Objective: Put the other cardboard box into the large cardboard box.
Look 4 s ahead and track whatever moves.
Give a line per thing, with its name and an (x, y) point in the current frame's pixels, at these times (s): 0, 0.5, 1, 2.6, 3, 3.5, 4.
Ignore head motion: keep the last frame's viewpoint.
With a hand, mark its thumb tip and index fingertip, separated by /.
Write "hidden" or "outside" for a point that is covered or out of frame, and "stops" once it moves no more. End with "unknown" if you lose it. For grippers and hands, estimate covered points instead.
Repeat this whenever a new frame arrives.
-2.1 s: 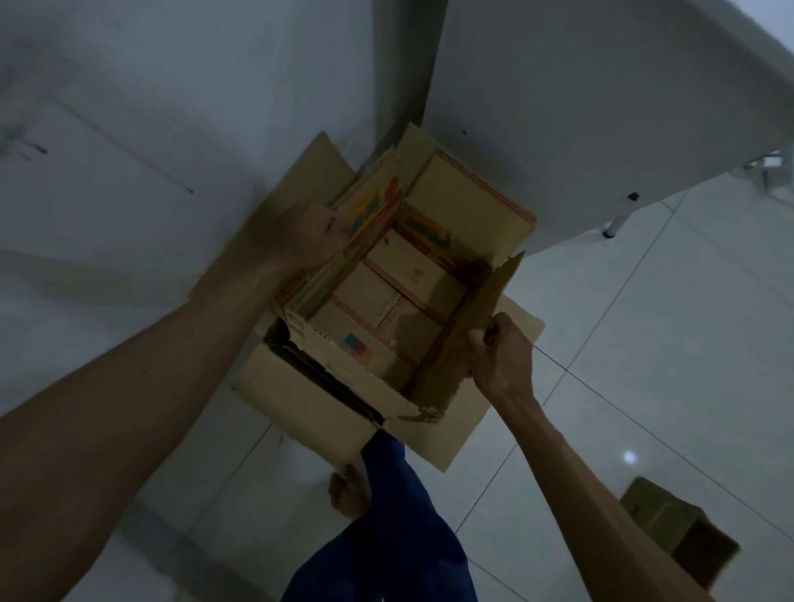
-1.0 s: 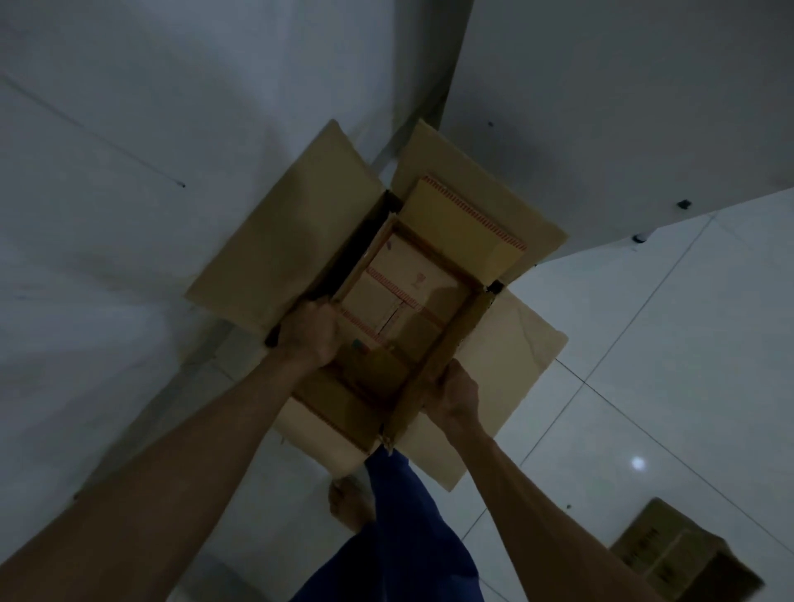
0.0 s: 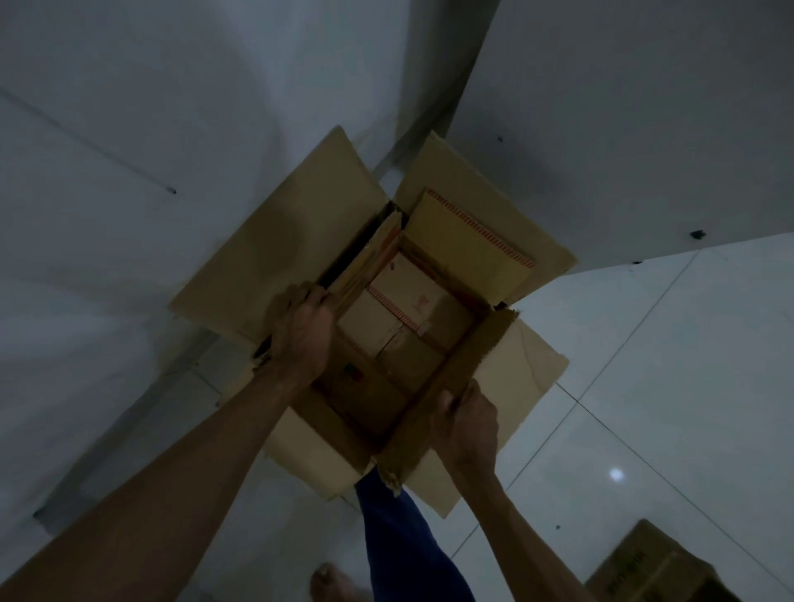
medium cardboard box with red print: (399, 338) (390, 336) (386, 331) (382, 334) stops
left hand: (313, 332)/(325, 311) (319, 328)/(327, 305) (318, 324)/(326, 305) (308, 318)/(307, 317) (304, 333)/(304, 329) (300, 336)/(304, 330) (310, 346)/(303, 338)
right hand: (448, 393)/(443, 401) (438, 377)/(433, 392) (430, 377)/(429, 385) (416, 395)/(440, 357) (403, 390)/(432, 352) (415, 392)/(427, 353) (391, 400)/(411, 369)

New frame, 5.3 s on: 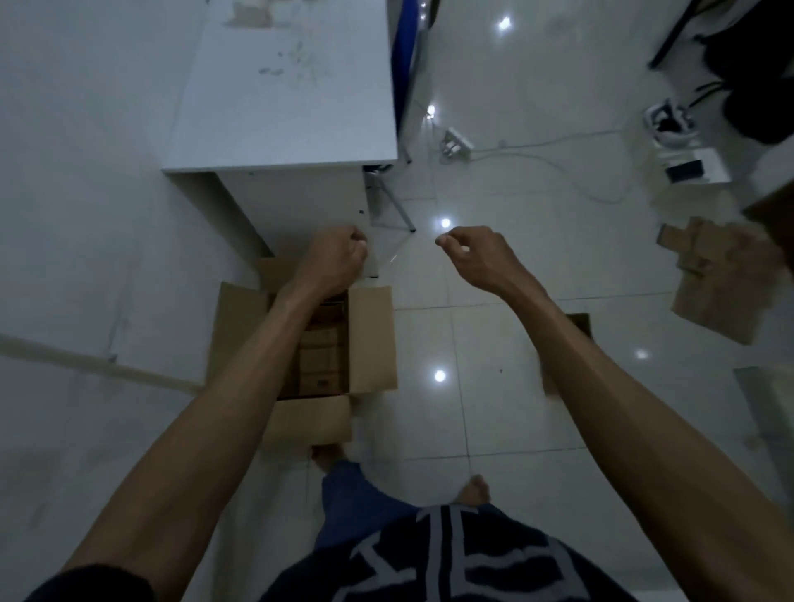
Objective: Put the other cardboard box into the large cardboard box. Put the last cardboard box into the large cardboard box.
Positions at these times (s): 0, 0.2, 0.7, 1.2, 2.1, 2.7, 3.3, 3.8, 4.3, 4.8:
small narrow cardboard box: (568, 348) (568, 348) (568, 348) (568, 348) (568, 348) (568, 348) (565, 355) (565, 330) (616, 304) (625, 334)
left hand: (361, 242)/(364, 249) (454, 249)/(452, 250) (572, 238)/(565, 238) (664, 221)/(650, 221) (612, 327)/(590, 333) (571, 361)/(549, 373) (559, 383)/(556, 389) (558, 367)/(547, 365) (633, 351)/(616, 355) (647, 395)/(631, 405)
right hand: (444, 238)/(440, 248) (538, 247)/(532, 264) (671, 241)/(654, 258) (757, 235)/(736, 248) (670, 262)/(661, 273) (582, 303)/(580, 308) (567, 313)/(566, 316) (579, 277)/(582, 285) (635, 236)/(629, 246) (646, 254)/(634, 264)

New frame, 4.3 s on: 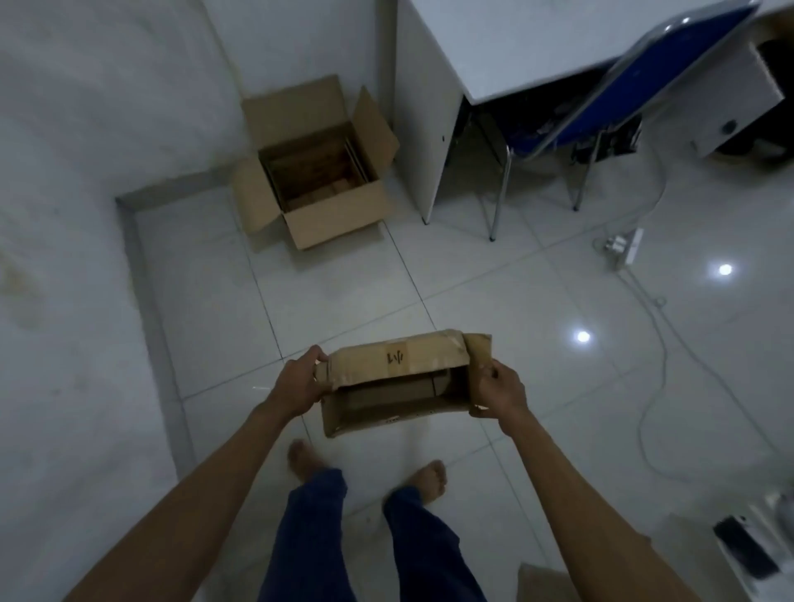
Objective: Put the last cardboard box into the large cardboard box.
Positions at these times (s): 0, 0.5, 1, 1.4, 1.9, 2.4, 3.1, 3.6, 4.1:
small narrow cardboard box: (403, 382) (323, 356) (254, 284) (259, 183) (271, 128) (308, 138) (325, 172) (327, 185) (321, 174)
left hand: (332, 388)/(322, 370) (238, 352)/(229, 344) (146, 262)/(159, 272) (151, 172)/(164, 191) (188, 111)/(197, 126) (242, 117)/(248, 128) (283, 158)/(285, 165) (300, 186)/(289, 178) (293, 182)/(287, 179)
right hand: (485, 370)/(474, 371) (417, 335)/(409, 336) (346, 248)/(340, 262) (337, 139)/(338, 165) (328, 97)/(329, 113) (350, 127)/(353, 139) (363, 165)/(363, 172) (355, 177)/(359, 178) (356, 171)/(356, 170)

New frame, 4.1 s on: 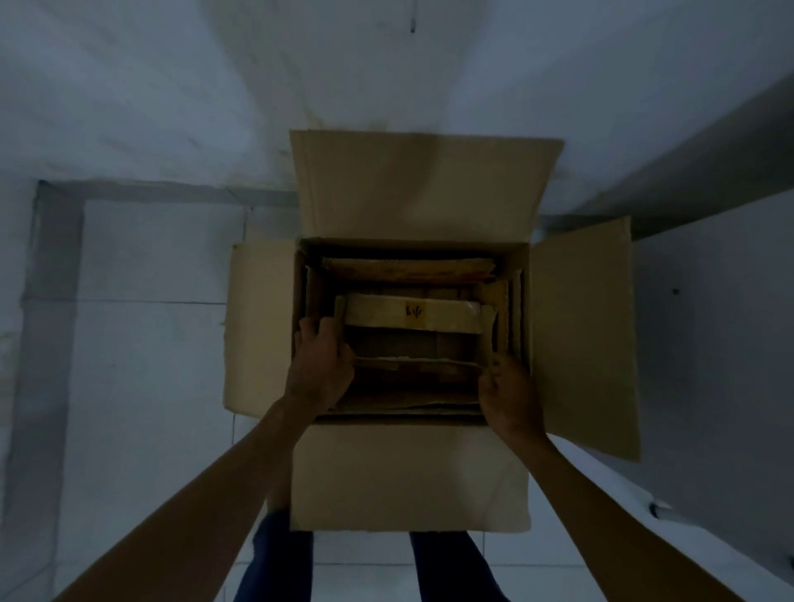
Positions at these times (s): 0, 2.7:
medium cardboard box with red print: (409, 333) (423, 316)
large open cardboard box: (413, 331) (441, 312)
left hand: (343, 346)/(336, 320) (233, 468)/(247, 438)
right hand: (488, 372)/(488, 354) (432, 395)/(408, 358)

